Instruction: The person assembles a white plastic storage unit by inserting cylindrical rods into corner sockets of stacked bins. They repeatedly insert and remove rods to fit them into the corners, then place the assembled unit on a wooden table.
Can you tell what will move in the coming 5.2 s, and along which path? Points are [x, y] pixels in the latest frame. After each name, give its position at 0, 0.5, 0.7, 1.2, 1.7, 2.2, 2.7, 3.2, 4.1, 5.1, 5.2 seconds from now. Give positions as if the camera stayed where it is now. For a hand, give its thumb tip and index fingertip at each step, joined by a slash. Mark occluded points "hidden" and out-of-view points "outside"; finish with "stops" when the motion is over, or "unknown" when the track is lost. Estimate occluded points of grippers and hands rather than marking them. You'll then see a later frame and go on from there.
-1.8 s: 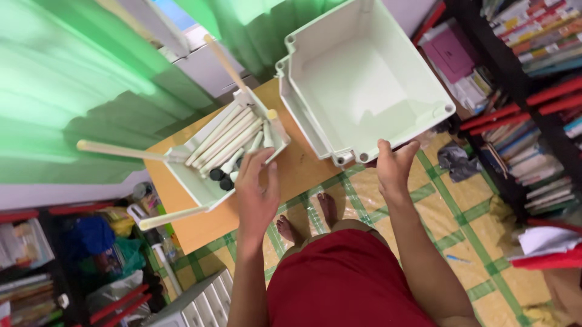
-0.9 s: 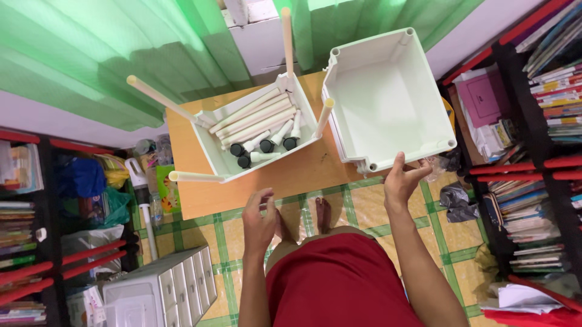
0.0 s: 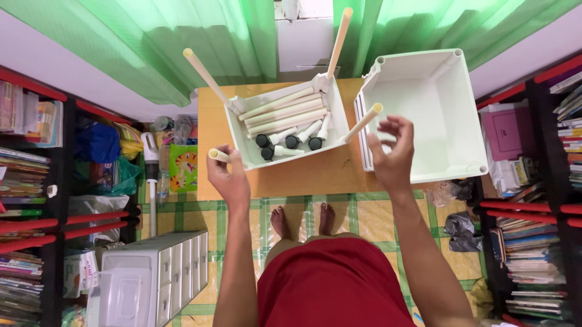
white plastic bin with four upright corner rods, holding loose rods and casters: [286, 125] [290, 132] [291, 132] [287, 137] [289, 138] [277, 137] [277, 143] [280, 140] [287, 137] [280, 140] [281, 140]
left hand: [235, 150]/[229, 148] [212, 130]/[218, 155] [213, 129]/[222, 154] [210, 129]/[212, 152] [277, 171]/[255, 170] [302, 186]/[281, 186] [301, 188]/[277, 185] [300, 189]/[276, 185] [302, 187]/[280, 184] [273, 197]/[271, 194] [273, 191]/[270, 195]
right hand: [370, 135]/[388, 118] [358, 137]/[360, 162] [358, 140]/[363, 163] [342, 162]/[349, 181] [336, 158]/[336, 175] [300, 183]/[299, 197] [295, 196]/[309, 206] [293, 193]/[301, 209] [295, 203]/[306, 204] [319, 167]/[329, 179] [319, 169]/[332, 180]

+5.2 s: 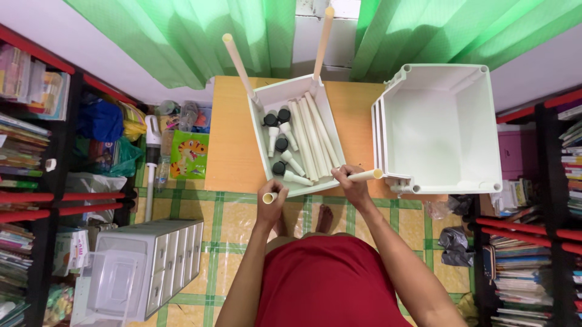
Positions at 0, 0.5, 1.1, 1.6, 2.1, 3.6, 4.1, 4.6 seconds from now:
left hand: [286, 188]/[283, 192] [279, 182]/[279, 194] [280, 185]/[273, 196] [275, 178]/[273, 189] [277, 176]/[283, 186] [265, 174]/[266, 187] [265, 178]/[265, 192] [264, 179]/[264, 194]
right hand: [334, 171]/[346, 183] [342, 163]/[344, 180] [327, 185]/[346, 188] [340, 159]/[338, 176] [359, 150]/[351, 167] [326, 181]/[340, 190] stops

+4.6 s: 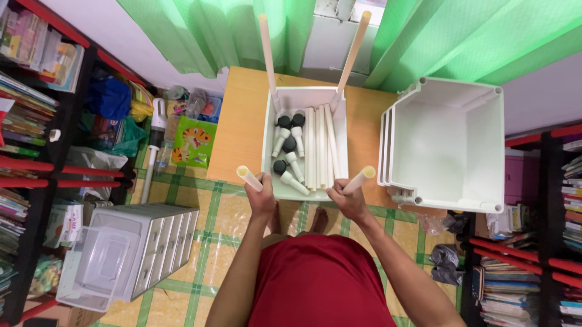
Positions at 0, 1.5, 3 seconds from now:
left hand: [267, 175]/[265, 191] [271, 180]/[269, 194] [281, 178]/[278, 192]
right hand: [327, 188]/[344, 198] [327, 198]/[344, 206] [342, 176]/[353, 193]

